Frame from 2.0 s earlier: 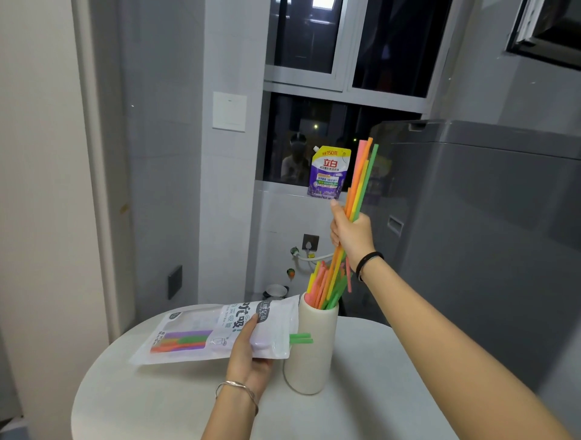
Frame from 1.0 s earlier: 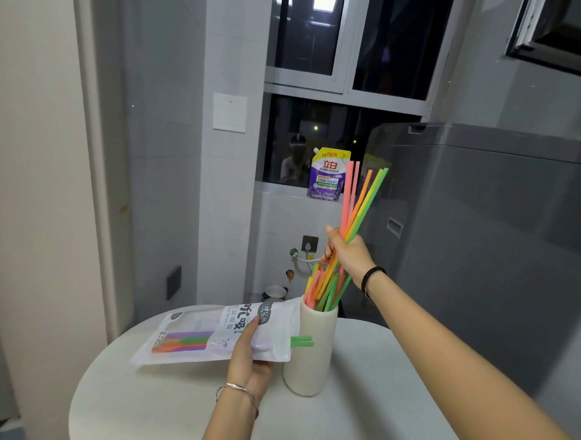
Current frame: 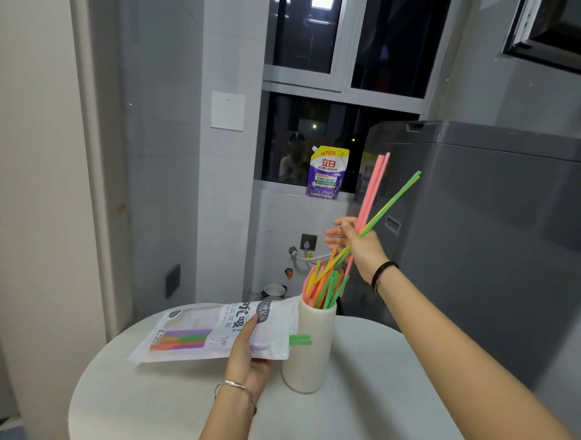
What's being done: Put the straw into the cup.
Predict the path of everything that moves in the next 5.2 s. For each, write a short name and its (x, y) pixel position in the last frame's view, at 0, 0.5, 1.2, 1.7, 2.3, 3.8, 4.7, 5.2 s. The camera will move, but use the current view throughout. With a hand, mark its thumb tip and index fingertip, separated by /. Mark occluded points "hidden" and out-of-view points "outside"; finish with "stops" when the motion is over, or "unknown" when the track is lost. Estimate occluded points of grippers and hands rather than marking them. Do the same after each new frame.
clear and white plastic straw package: (219, 332) (222, 328) (225, 330) (223, 329) (219, 331) (174, 331) (206, 333) (218, 334)
bunch of pink, orange, yellow and green straws: (357, 234) (340, 227) (328, 255) (320, 272) (318, 284) hidden hidden hidden
bunch of purple, red and green straws: hidden hidden hidden hidden hidden (269, 329) (306, 325) (323, 308)
left hand: (265, 315)/(262, 309) (271, 314)/(266, 307) (271, 316)/(266, 308) (269, 316)/(267, 310) (266, 318)/(264, 312) (229, 311)/(227, 306) (252, 320)/(253, 313) (262, 317)/(265, 312)
right hand: (343, 222)/(333, 225) (313, 236)/(306, 226) (309, 244)/(306, 241) (316, 246)/(322, 212) (320, 261)/(315, 249) (309, 309)/(306, 314) (302, 304)/(299, 304) (322, 281)/(308, 301)

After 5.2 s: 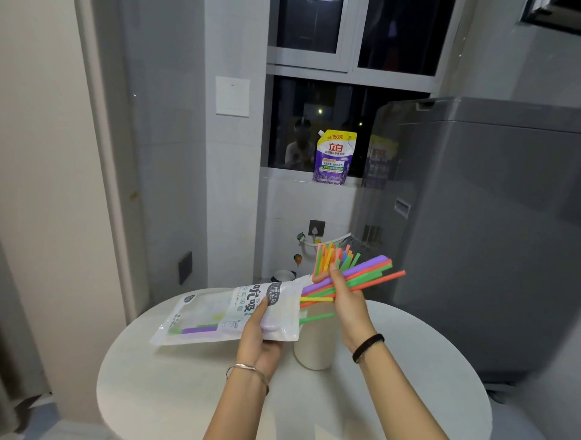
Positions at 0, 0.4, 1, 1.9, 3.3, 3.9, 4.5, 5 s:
clear and white plastic straw package: (232, 314) (223, 319) (224, 316) (226, 315) (222, 317) (246, 253) (206, 268) (206, 305)
bunch of purple, red and green straws: (333, 288) (384, 234) (370, 215) (340, 237) (327, 268) hidden hidden hidden
bunch of green, purple, yellow and pink straws: hidden (219, 333) (217, 328) (218, 327) (215, 329) (245, 262) (246, 305) (302, 308)
left hand: (274, 297)/(277, 292) (261, 298)/(261, 293) (262, 296)/(260, 290) (264, 296)/(264, 291) (262, 297)/(262, 294) (282, 296)/(272, 288) (249, 284)/(241, 283) (248, 296)/(241, 294)
right hand: (332, 262)/(319, 281) (393, 191)/(397, 218) (375, 175)/(371, 198) (324, 211)/(323, 227) (332, 231)/(325, 225) (285, 326)/(271, 315) (287, 318)/(284, 327) (304, 290)/(309, 287)

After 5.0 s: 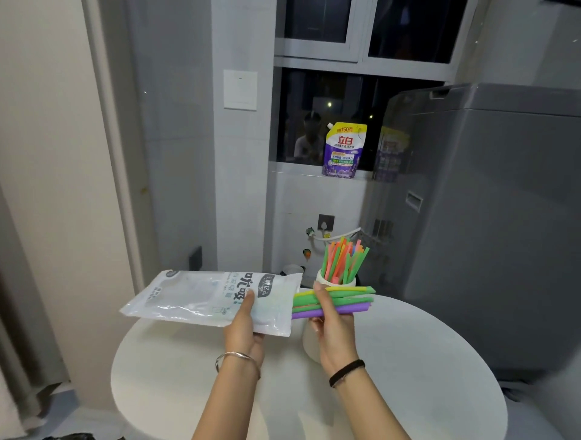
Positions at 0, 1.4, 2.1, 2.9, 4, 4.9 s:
clear and white plastic straw package: (215, 298) (233, 303) stops
bunch of green, purple, yellow and pink straws: (310, 303) (384, 207) (348, 209) (353, 217) (352, 230) (352, 232)
left hand: (256, 291)/(249, 288) (268, 287)/(263, 283) (267, 288)/(264, 283) (269, 290)/(265, 284) stops
right hand: (312, 285)/(318, 282) (369, 188)/(365, 212) (328, 200)/(332, 225) (330, 222)/(340, 229) (336, 222)/(331, 234) (344, 208)/(332, 214)

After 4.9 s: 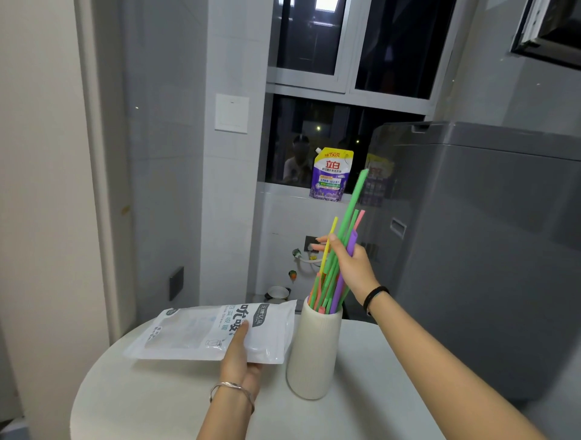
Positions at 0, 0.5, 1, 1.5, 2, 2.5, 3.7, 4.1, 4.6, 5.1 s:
clear and white plastic straw package: (217, 333) (217, 334) (217, 333) (219, 333) (218, 333) (223, 303) (219, 311) (219, 314) (219, 319) (216, 320)
bunch of green, purple, yellow and pink straws: (338, 259) (335, 261) (337, 265) (334, 268) (329, 271) (330, 268) (328, 279) (327, 290) stops
left hand: (253, 320)/(250, 313) (253, 320)/(249, 314) (253, 320)/(251, 314) (256, 320)/(252, 314) (256, 320)/(252, 315) (262, 300)/(254, 294) (258, 306)/(250, 300) (259, 309)/(250, 303) (258, 313)/(250, 306) (256, 313)/(249, 307)
right hand: (329, 235)/(318, 241) (329, 237)/(318, 237) (328, 250)/(319, 242) (329, 251)/(320, 253) (326, 251)/(321, 249) (322, 243)/(328, 260) (313, 247)/(324, 211) (306, 270)/(316, 239) (305, 281)/(304, 256) (317, 263)/(319, 255)

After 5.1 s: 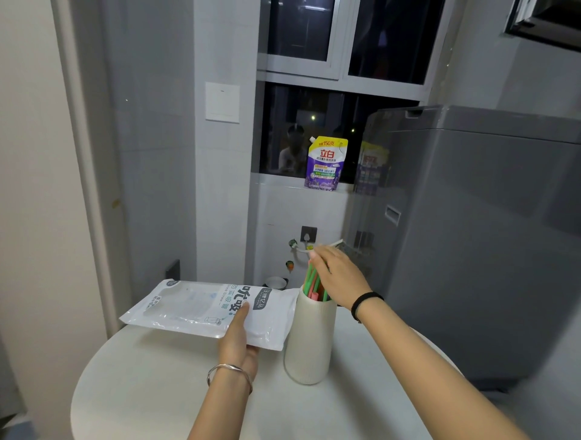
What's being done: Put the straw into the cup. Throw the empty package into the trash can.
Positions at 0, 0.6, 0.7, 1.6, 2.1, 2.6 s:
clear and white plastic straw package: (212, 310) (217, 314) (220, 317) outside outside outside
left hand: (252, 303)/(244, 297) (226, 307)/(238, 305) (229, 317)/(241, 316) (201, 416)/(171, 423) outside outside
right hand: (311, 251)/(313, 244) (312, 311)/(326, 311) (300, 324)/(302, 327) (266, 358)/(257, 362) (178, 382)/(171, 374) (140, 420)/(130, 417)

